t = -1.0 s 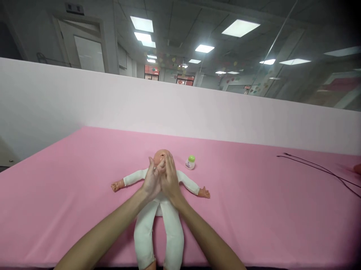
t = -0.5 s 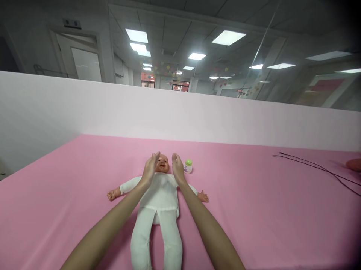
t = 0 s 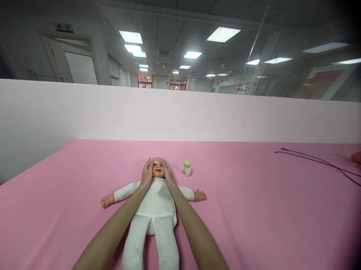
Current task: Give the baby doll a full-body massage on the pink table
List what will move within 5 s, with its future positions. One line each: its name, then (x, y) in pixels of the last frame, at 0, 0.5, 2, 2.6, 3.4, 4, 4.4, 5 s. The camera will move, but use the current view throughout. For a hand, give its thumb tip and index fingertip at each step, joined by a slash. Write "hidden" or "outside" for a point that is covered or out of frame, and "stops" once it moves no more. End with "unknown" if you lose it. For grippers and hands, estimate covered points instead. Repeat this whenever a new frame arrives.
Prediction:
left hand: (153, 159)/(154, 159) (155, 163)/(152, 160) (152, 160)/(153, 162) (152, 161)/(153, 162) (158, 176)/(149, 160) (152, 171)/(149, 160) (155, 175)/(149, 161) (157, 176)/(148, 161)

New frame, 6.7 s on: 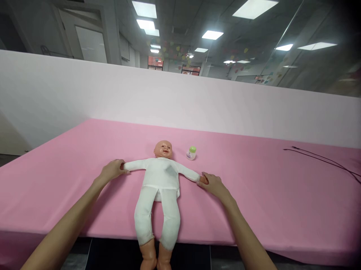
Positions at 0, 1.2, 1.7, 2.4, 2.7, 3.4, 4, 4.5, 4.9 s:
left hand: (131, 170)/(124, 170) (156, 176)/(160, 173) (127, 153)/(127, 156) (152, 174)/(156, 173) (139, 158)/(138, 158) (151, 172)/(152, 169) (129, 153)/(131, 157) (146, 168)/(151, 164) (149, 169)/(153, 165)
right hand: (198, 181)/(200, 174) (171, 180)/(166, 179) (196, 162)/(199, 167) (170, 180)/(166, 179) (186, 161)/(189, 163) (173, 177)/(169, 175) (192, 161)/(193, 164) (173, 174)/(172, 168) (171, 176)/(170, 170)

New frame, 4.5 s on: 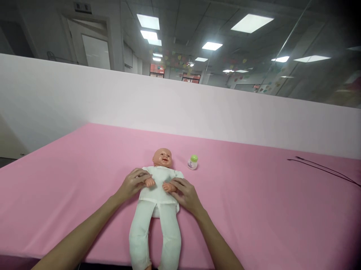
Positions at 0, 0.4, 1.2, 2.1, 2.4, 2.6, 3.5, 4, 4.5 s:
left hand: (144, 178)/(149, 174) (147, 180)/(151, 176) (141, 174)/(141, 169) (128, 163)/(127, 168) (138, 171)/(138, 169) (146, 183)/(150, 180) (133, 164)/(133, 164) (149, 185)/(152, 181) (128, 162)/(129, 164)
right hand: (173, 186)/(172, 179) (171, 188)/(170, 181) (180, 184)/(179, 176) (197, 173)/(197, 173) (188, 178)/(189, 172) (175, 192)/(173, 186) (194, 173)/(193, 169) (171, 195)/(169, 187) (201, 171)/(198, 172)

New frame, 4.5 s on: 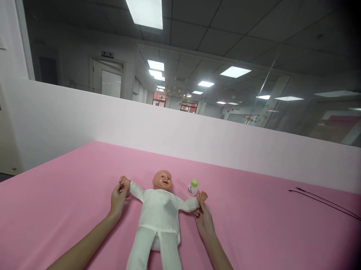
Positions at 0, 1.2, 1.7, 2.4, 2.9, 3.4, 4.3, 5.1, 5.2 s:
left hand: (130, 183)/(129, 186) (133, 185)/(132, 186) (150, 212)/(151, 207) (142, 195)/(142, 191) (142, 197)/(140, 187) (121, 188)/(122, 190) (184, 172)/(193, 180) (170, 177)/(186, 182) (170, 181)/(187, 186)
right hand: (201, 198)/(198, 199) (199, 198)/(195, 198) (171, 226)/(170, 214) (189, 202)/(188, 197) (174, 215)/(175, 206) (199, 203)/(204, 200) (193, 192)/(192, 179) (168, 201)/(171, 177) (173, 195)/(174, 176)

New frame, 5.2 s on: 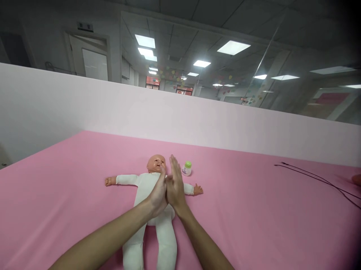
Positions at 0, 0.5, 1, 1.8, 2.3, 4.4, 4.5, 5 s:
left hand: (163, 163)/(180, 167) (155, 179)/(165, 175) (137, 189)/(136, 178) (138, 190)/(140, 178) (116, 184)/(114, 184) (136, 184)/(138, 181) (135, 189)/(137, 187) (134, 196)/(137, 195)
right hand: (165, 176)/(166, 158) (166, 182)/(174, 167) (172, 193)/(178, 184) (180, 189)/(180, 186) (190, 189)/(197, 191) (182, 183)/(179, 181) (182, 193)/(179, 187) (179, 196)/(178, 191)

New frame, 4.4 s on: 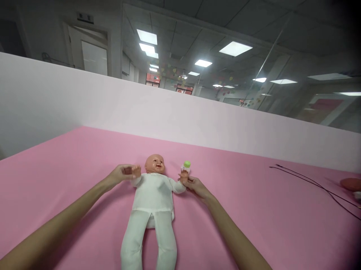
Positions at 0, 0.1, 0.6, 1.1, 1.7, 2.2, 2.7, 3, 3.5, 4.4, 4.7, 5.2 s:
left hand: (136, 182)/(138, 179) (135, 187)/(137, 185) (134, 193)/(136, 193) (144, 166)/(141, 169) (128, 206)/(136, 201) (140, 175)/(141, 175) unknown
right hand: (182, 183)/(179, 180) (182, 193)/(178, 186) (178, 195)/(177, 190) unknown

